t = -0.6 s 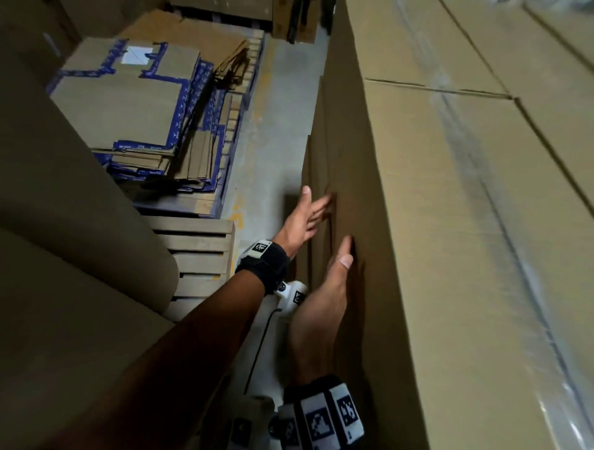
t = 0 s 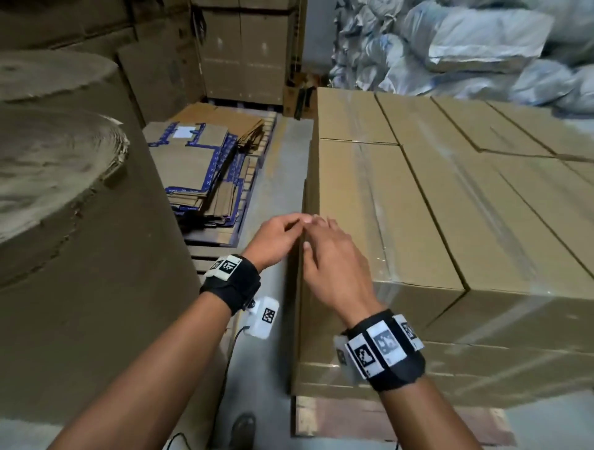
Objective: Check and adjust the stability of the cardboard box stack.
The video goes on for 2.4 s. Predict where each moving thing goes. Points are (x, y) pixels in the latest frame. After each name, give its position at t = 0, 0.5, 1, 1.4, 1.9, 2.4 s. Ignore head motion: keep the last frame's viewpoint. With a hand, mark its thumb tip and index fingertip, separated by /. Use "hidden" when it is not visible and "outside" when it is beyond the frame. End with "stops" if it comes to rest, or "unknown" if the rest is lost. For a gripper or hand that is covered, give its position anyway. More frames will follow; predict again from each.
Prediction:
left hand: (307, 221)/(314, 220) (346, 285)/(348, 247) (340, 286)/(346, 247) (442, 307)/(446, 272) (552, 301)/(552, 268) (547, 311)/(559, 272)
right hand: (306, 243)/(304, 218) (421, 301)/(454, 261) (462, 301)/(449, 264) (522, 313)/(514, 286) (589, 304)/(585, 275) outside/(591, 279)

